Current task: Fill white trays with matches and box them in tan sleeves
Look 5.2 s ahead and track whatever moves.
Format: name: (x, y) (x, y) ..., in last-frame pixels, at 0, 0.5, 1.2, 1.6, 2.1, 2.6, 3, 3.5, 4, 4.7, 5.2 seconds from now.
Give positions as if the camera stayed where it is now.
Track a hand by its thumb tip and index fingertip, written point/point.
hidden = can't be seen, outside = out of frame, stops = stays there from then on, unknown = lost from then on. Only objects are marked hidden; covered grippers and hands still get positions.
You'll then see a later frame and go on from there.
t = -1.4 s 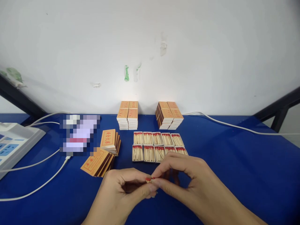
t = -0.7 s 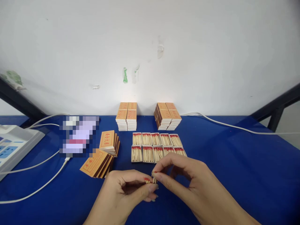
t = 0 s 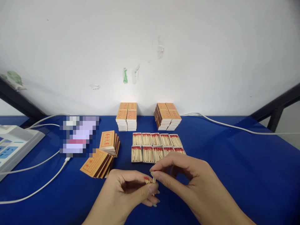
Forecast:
left hand: (162, 184)/(160, 188) (163, 182)/(158, 184) (163, 183)/(158, 183) (162, 183)/(158, 186) (165, 192)/(156, 185) (164, 187)/(154, 182) (163, 185)/(151, 187) (161, 181)/(152, 187) stops
right hand: (153, 173)/(152, 178) (157, 129)/(157, 135) (154, 131)/(152, 135) (150, 157)/(149, 161) (147, 186)/(149, 186) (166, 137)/(168, 144) (166, 132)/(166, 137) (168, 132)/(166, 137) (164, 135)/(167, 139) (165, 137)/(167, 141) (168, 131)/(170, 141)

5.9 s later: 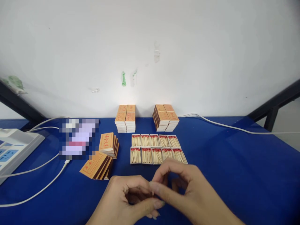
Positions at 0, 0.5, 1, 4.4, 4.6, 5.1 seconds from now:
bunch of red-tipped matches: (153, 192) (173, 137) hidden hidden hidden hidden
left hand: (169, 202)/(159, 201) (165, 194)/(156, 188) (164, 191)/(156, 189) (152, 188)/(156, 160) (152, 185)/(153, 156) (160, 171)/(151, 142)
right hand: (150, 184)/(155, 186) (174, 134)/(174, 137) (176, 132)/(176, 135) unknown

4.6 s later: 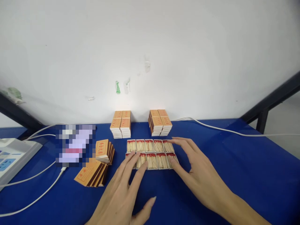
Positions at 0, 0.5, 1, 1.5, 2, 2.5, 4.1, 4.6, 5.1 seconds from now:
tan matchbox sleeve: (87, 172) (87, 172) (87, 172) (87, 172) (87, 172) (87, 172) (207, 188) (151, 213) (148, 212)
white tray of matches: (172, 161) (170, 160) (169, 161) (168, 168) (169, 169) (169, 169) hidden (170, 168) (171, 168)
white tray of matches: (168, 146) (167, 145) (166, 146) (163, 150) stops
white tray of matches: (141, 161) (139, 161) (139, 162) (136, 169) stops
white tray of matches: (152, 161) (151, 161) (150, 162) (147, 169) stops
white tray of matches: (163, 161) (162, 160) (161, 162) (159, 168) stops
white tray of matches: (131, 146) (131, 145) (131, 146) (127, 152) stops
white tray of matches: (141, 146) (140, 145) (139, 146) (136, 152) stops
white tray of matches: (150, 146) (149, 145) (148, 146) (145, 151) stops
white tray of matches: (159, 146) (158, 146) (157, 146) (154, 151) stops
left hand: (146, 190)/(147, 162) (154, 176)/(144, 148) (155, 178)/(145, 147) (151, 185)/(141, 155) (158, 200)/(149, 160) (97, 171)/(81, 152) (204, 193)/(210, 163) (146, 213)/(154, 193) unknown
right hand: (171, 151)/(166, 139) (156, 161)/(160, 139) (153, 162)/(158, 140) (151, 170)/(157, 145) (165, 160)/(167, 137) (177, 148)/(175, 142) (178, 155)/(184, 167) (171, 167)/(179, 174) (172, 165)/(178, 172)

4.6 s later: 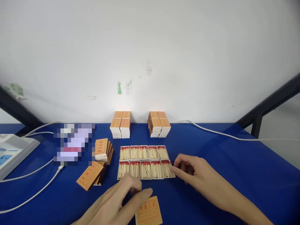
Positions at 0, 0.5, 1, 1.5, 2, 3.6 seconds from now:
tan matchbox sleeve: (149, 212) (146, 211) (143, 211) (143, 212) (140, 194) (142, 199)
white tray of matches: (168, 169) (169, 169) (174, 171) (175, 171) (171, 167) (159, 194)
right hand: (169, 167)/(177, 175) (170, 166)/(176, 174) (175, 163)/(179, 166) (176, 175)/(174, 168) (171, 173)/(169, 164) (164, 193)/(158, 186)

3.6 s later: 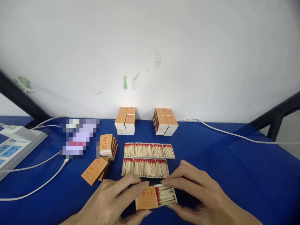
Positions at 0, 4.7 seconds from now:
tan matchbox sleeve: (147, 198) (183, 149)
white tray of matches: (165, 195) (184, 154)
left hand: (145, 204)/(147, 183) (110, 167)/(113, 168)
right hand: (171, 194)/(164, 186) (183, 151)/(182, 141)

